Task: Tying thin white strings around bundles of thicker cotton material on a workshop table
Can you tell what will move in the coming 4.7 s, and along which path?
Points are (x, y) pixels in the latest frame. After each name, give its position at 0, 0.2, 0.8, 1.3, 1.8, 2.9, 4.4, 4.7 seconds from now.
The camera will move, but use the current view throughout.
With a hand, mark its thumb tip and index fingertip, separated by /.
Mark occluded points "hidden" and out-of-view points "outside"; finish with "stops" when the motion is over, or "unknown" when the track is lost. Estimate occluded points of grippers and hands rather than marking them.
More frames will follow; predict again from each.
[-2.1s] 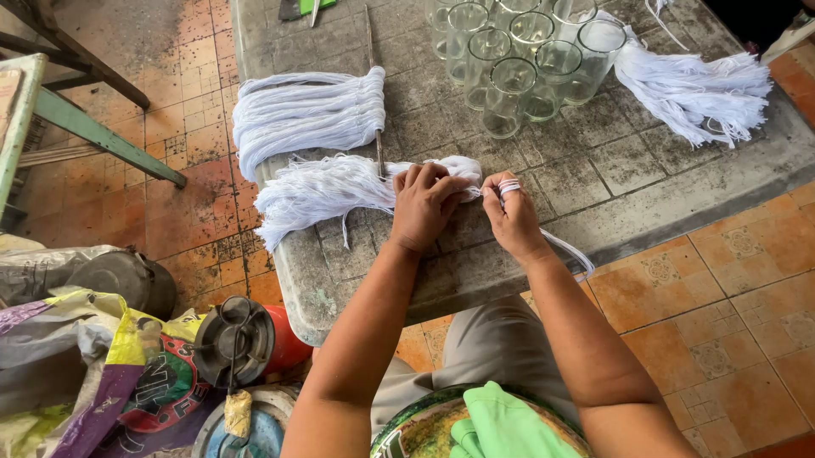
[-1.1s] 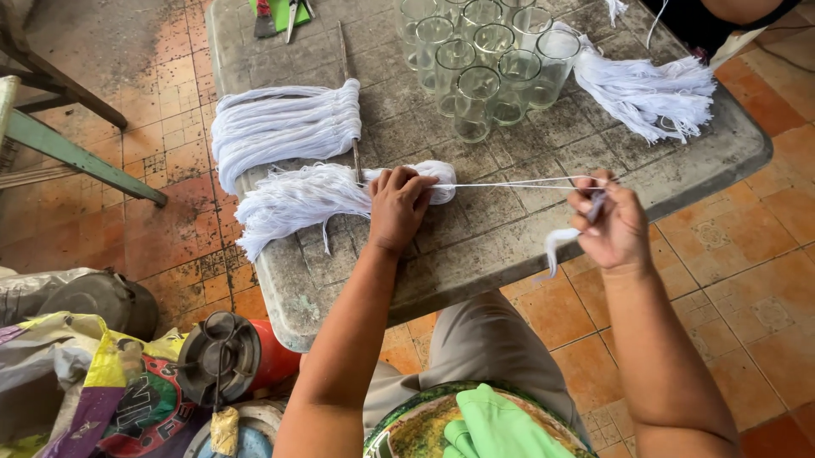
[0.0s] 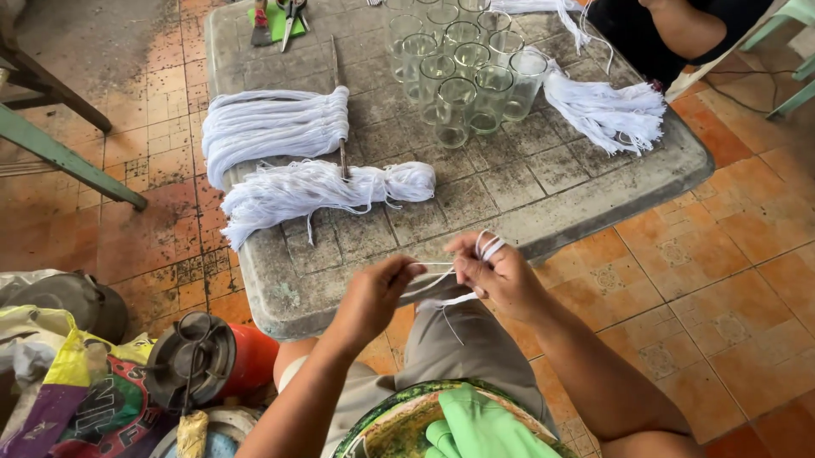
thin bunch of white strings: (481, 270) (471, 262) (513, 207) (457, 224) (496, 237) (517, 233) (439, 255) (439, 271)
single white string: (436, 270) (414, 265) (423, 243) (392, 253) (413, 222) (414, 230) (335, 260) (344, 269)
left hand: (418, 270)/(423, 271) (378, 271)/(378, 270) (267, 278)/(263, 278) (357, 273)/(342, 246) (341, 242)/(340, 249) (310, 276)/(306, 277) (394, 258)/(396, 228) (404, 270)/(402, 260)
right hand: (461, 261)/(451, 250) (444, 260)/(440, 259) (490, 191)/(493, 194) (427, 230)/(430, 228) (478, 189)/(480, 196) (496, 184)/(499, 190) (389, 259)/(400, 210) (405, 261)/(425, 216)

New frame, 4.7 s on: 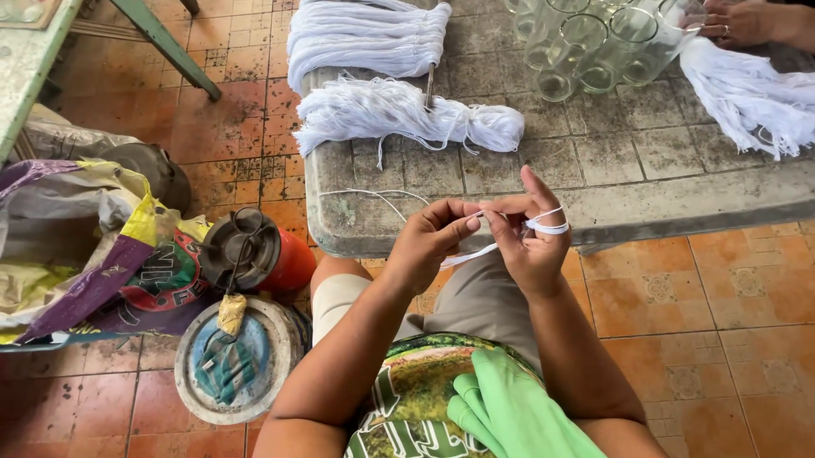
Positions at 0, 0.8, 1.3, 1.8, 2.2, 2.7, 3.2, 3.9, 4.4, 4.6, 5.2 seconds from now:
thin bunch of white strings: (522, 232) (484, 251) (520, 229) (505, 232) (487, 254) (624, 225) (588, 204) (583, 197) (568, 178) (572, 176) (723, 260)
single white string: (420, 204) (435, 214) (463, 217) (473, 225) (443, 236) hidden hidden hidden hidden hidden hidden
single white string: hidden hidden hidden hidden hidden hidden hidden (509, 148) (532, 144) (537, 136) (603, 201)
left hand: (481, 221)/(479, 211) (458, 212)/(456, 204) (459, 219)/(456, 219) (470, 228)/(467, 218) (480, 234)/(476, 223) (513, 262)/(523, 255) (499, 135)/(509, 122) (498, 151)/(510, 125) (500, 143)/(508, 127) (498, 143)/(508, 124) (574, 186)/(584, 154)
right hand: (487, 211)/(526, 168) (475, 222)/(477, 219) (482, 215)/(485, 213) (517, 215)/(509, 223) (455, 300)/(441, 273) (778, 184)/(763, 182) (520, 155)/(529, 148) (520, 155)/(524, 155) (565, 150)/(570, 151) (578, 151)/(583, 150) (674, 248)/(672, 243)

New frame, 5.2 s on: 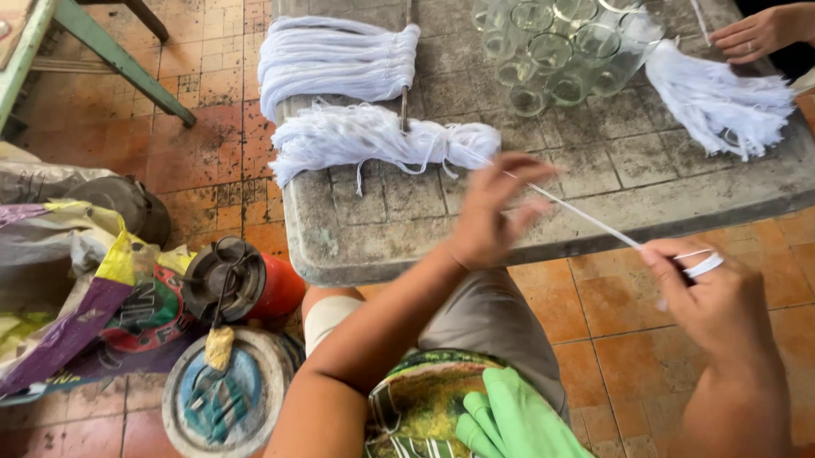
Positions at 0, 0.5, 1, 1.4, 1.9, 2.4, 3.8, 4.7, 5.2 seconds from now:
thin bunch of white strings: (698, 267) (602, 260) (572, 193) (573, 179) (573, 180) (602, 221) (446, 303) (496, 279) (475, 301)
single white string: (579, 214) (495, 203) (445, 196) (444, 192) (451, 192) (473, 179) (410, 254) (446, 262) (449, 273)
left hand: (548, 205)/(555, 171) (408, 203)/(396, 212) (311, 204)/(312, 202) (329, 205)/(321, 205) (336, 199)/(330, 199) (334, 204)/(331, 189) (439, 255)/(438, 247) (456, 267)/(452, 260) (460, 259)/(462, 252)
right hand: (651, 257)/(649, 252) (595, 187)/(590, 192) (550, 170)/(551, 174) (549, 168)/(552, 173) (550, 168)/(552, 173) (606, 168)/(604, 163) (447, 256)/(441, 253) (468, 263)/(468, 259) (483, 318)/(471, 306)

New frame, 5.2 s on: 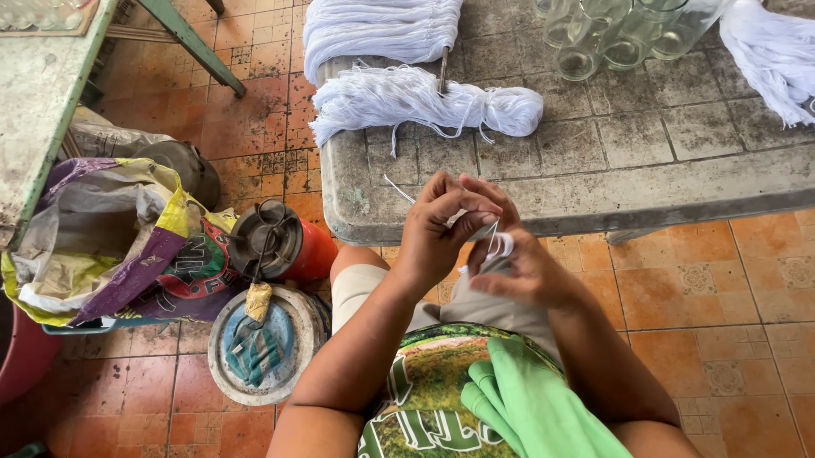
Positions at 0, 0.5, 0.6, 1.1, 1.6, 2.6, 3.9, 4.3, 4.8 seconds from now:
thin bunch of white strings: (500, 247) (616, 228) (651, 205) (605, 160) (594, 155) (593, 175) (599, 180) stops
left hand: (491, 213)/(493, 206) (574, 242)/(591, 249) (581, 237)/(593, 223) (506, 134)/(506, 126) (507, 139)/(499, 130) (482, 136)/(492, 123) (486, 132)/(499, 109) (486, 135)/(499, 113) (486, 134)/(502, 115)
right hand: (508, 264)/(496, 253) (731, 177)/(674, 117) (736, 169)/(760, 114) (537, 110)/(539, 108) (530, 116)/(527, 116) (513, 138)/(519, 129) (508, 135)/(519, 128) stops

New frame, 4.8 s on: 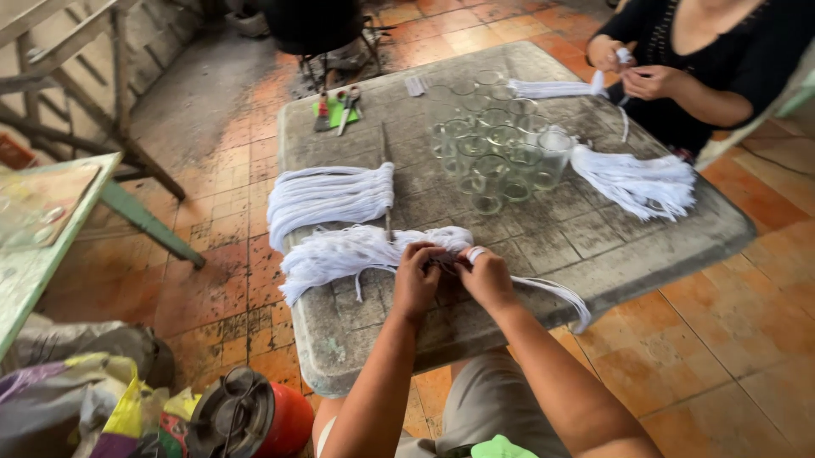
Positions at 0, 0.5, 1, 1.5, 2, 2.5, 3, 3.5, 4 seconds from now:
thin bunch of white strings: (535, 282) (538, 285) (541, 285) (622, 320) (697, 362) (531, 327) (549, 315) (548, 322) (544, 332)
single white string: hidden hidden hidden (541, 269) (620, 374) (454, 294) (431, 301) (436, 299) (423, 306)
left hand: (436, 266)/(444, 250) (435, 267)/(447, 252) (437, 268)/(450, 253) (437, 269)/(446, 253) (546, 300)/(551, 261) (383, 312)/(383, 317) (332, 310)/(330, 308) (346, 311)/(339, 316) (328, 328)/(318, 332)
right hand: (451, 264)/(459, 257) (455, 265)/(460, 258) (458, 272)/(459, 265) (620, 296)/(619, 292) (583, 312)/(582, 307) (521, 262)/(523, 261) (520, 261)/(523, 263) (517, 262)/(519, 265) (500, 278)/(502, 278)

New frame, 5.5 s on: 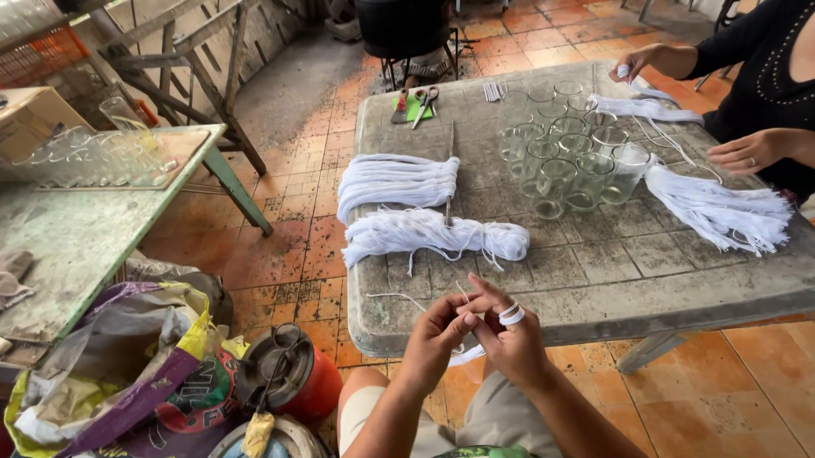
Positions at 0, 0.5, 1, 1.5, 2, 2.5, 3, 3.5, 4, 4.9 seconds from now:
thin bunch of white strings: (494, 333) (592, 309) (495, 347) (510, 335) (461, 396) (503, 333) (498, 315) (499, 307) (498, 304) (509, 314)
single white string: (433, 309) (473, 301) (424, 338) (445, 333) (440, 341) (459, 322) (463, 322) (440, 299) (439, 298) (453, 301)
left hand: (473, 317)/(479, 301) (359, 328)/(366, 316) (470, 334)/(479, 313) (457, 335)/(453, 337) (454, 354)/(469, 348) (461, 327)/(461, 323) (465, 327)/(465, 323) (442, 298)/(439, 305) (442, 297)/(439, 303) (452, 300)/(449, 309)
right hand: (467, 316)/(473, 278) (579, 283)/(608, 241) (468, 334)/(472, 295) (469, 335)/(482, 294) (471, 345)/(458, 338) (473, 334)/(476, 341) (476, 313)/(469, 315) (474, 302)/(477, 298) (472, 297)/(479, 267) (474, 315)/(472, 312)

